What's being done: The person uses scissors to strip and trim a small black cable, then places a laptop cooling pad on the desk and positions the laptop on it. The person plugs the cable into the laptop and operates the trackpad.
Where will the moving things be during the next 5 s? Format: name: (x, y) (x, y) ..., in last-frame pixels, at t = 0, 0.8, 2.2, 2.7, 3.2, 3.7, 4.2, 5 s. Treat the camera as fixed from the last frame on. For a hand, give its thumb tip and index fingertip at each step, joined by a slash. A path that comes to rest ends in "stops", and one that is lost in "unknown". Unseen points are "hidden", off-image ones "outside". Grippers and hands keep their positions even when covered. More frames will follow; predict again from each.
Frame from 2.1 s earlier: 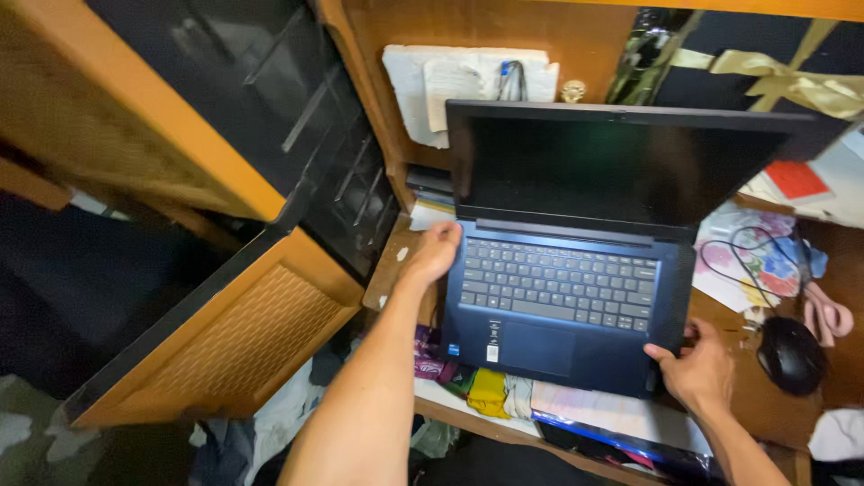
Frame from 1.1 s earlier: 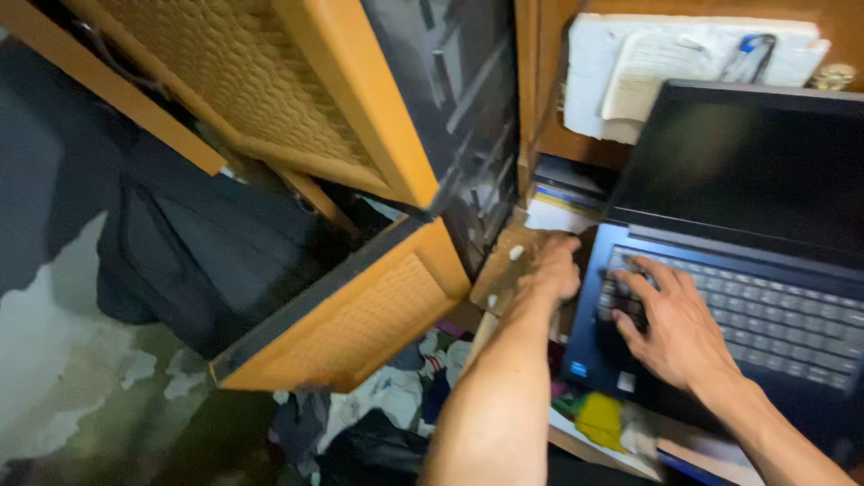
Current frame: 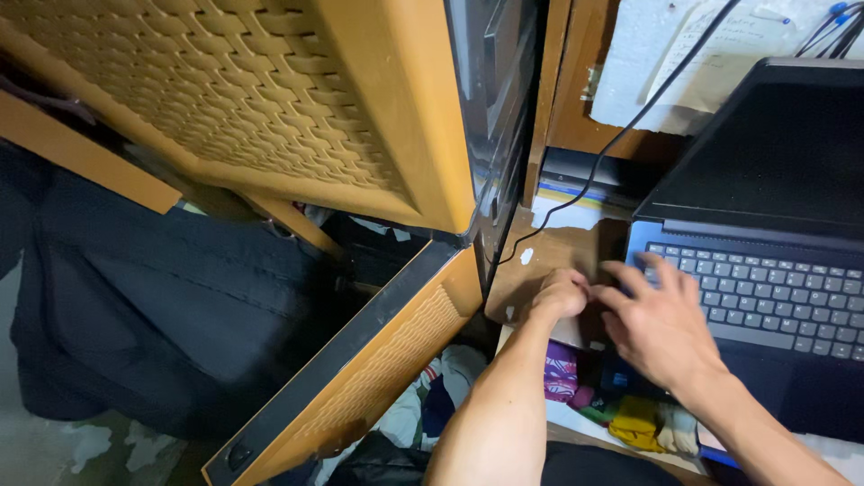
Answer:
short black USB cable: (545, 267) (569, 252) hidden (584, 266) (593, 254) (600, 256) (605, 255) (602, 242)
left hand: (586, 295)/(584, 285) (566, 260)/(574, 260) (572, 274)/(562, 255) (619, 285)/(593, 259) (625, 274)/(605, 249) (623, 279)/(615, 254) (621, 273)/(615, 262) (624, 259)/(614, 249)
right hand: (611, 325)/(590, 284) (635, 359)/(629, 315) (645, 347)/(624, 296) (697, 341)/(710, 289) (690, 348)/(697, 309) (684, 346)/(691, 310) stops

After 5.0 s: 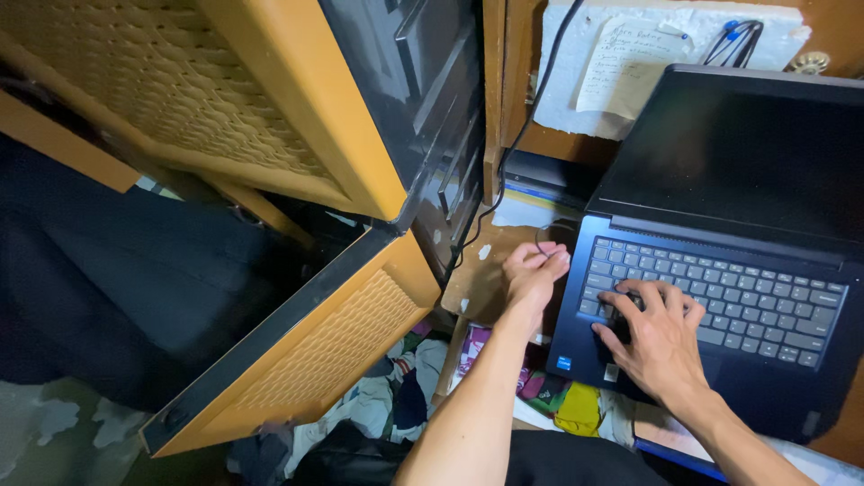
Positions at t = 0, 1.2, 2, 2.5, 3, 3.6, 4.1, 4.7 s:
short black USB cable: (543, 240) (541, 253) (529, 257) (528, 271) (528, 274) stops
left hand: (561, 256)/(554, 248) (560, 272)/(554, 263) (559, 261)/(555, 268) (557, 279)/(551, 282) (558, 281)/(556, 287) (548, 284)/(554, 286) stops
right hand: (599, 332)/(605, 298) (602, 330)/(608, 297) (599, 331)/(605, 298) (601, 332)/(607, 298) (600, 332)/(606, 298) (736, 329)/(808, 318) (791, 349)/(859, 352) (797, 344)/outside

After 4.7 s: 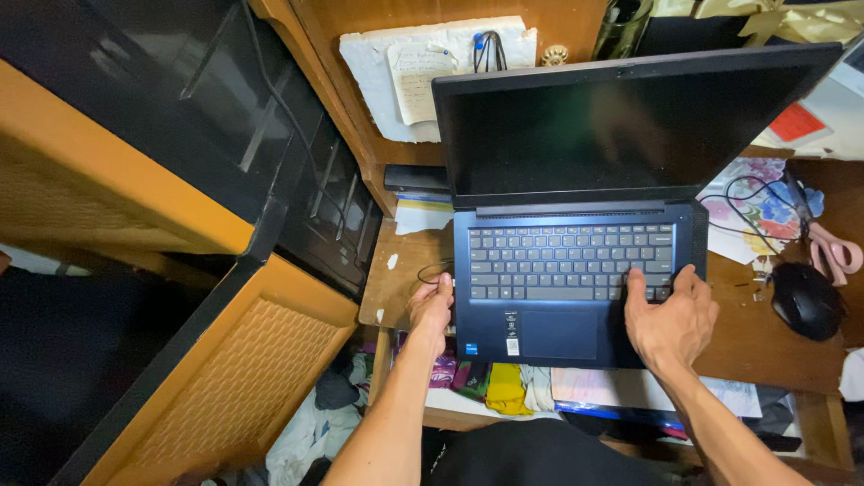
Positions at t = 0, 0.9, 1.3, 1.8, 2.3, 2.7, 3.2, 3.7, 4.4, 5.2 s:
short black USB cable: (427, 274) (421, 269) (420, 267) (411, 257) (417, 250) (419, 245) (422, 250) (428, 250) (436, 250) (452, 272)
left hand: (448, 277)/(452, 282) (450, 278)/(452, 281) (452, 277)/(454, 276) (445, 262)/(450, 267) (445, 253)/(450, 257) (446, 246)/(450, 247) (445, 247)/(453, 251) (441, 252)/(450, 251) (448, 251)/(460, 257) (478, 285)/(456, 279)
right hand: (633, 275)/(691, 269) (633, 274)/(688, 268) (602, 305)/(689, 276) (604, 338)/(686, 279) (603, 338)/(685, 280) (603, 337)/(686, 280) (605, 337)/(687, 280) (605, 336)/(686, 278) (607, 339)/(682, 281) (674, 270)/(686, 273)

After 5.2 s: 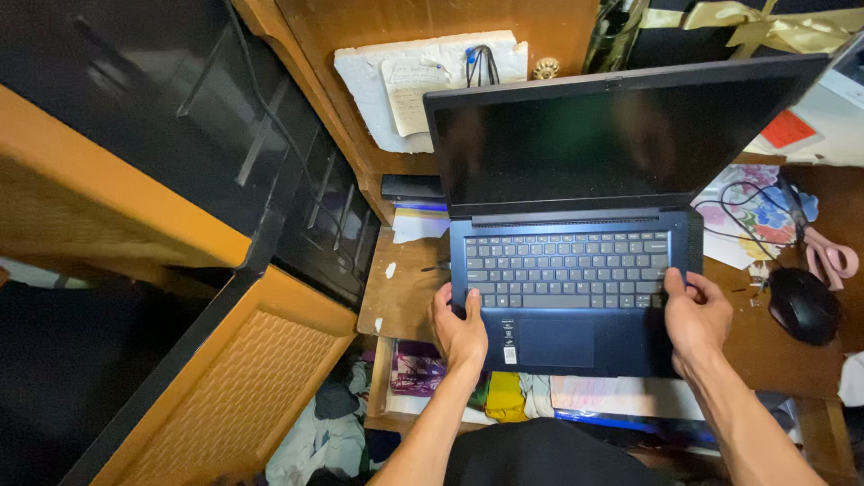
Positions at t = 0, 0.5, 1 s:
dark blue laptop: (566, 221) (537, 239) (478, 259)
left hand: (472, 291)/(451, 285) (429, 304)/(430, 302) (387, 334)/(400, 330)
right hand: (669, 274)/(682, 276) (664, 272)/(655, 274) (606, 274)/(604, 268)

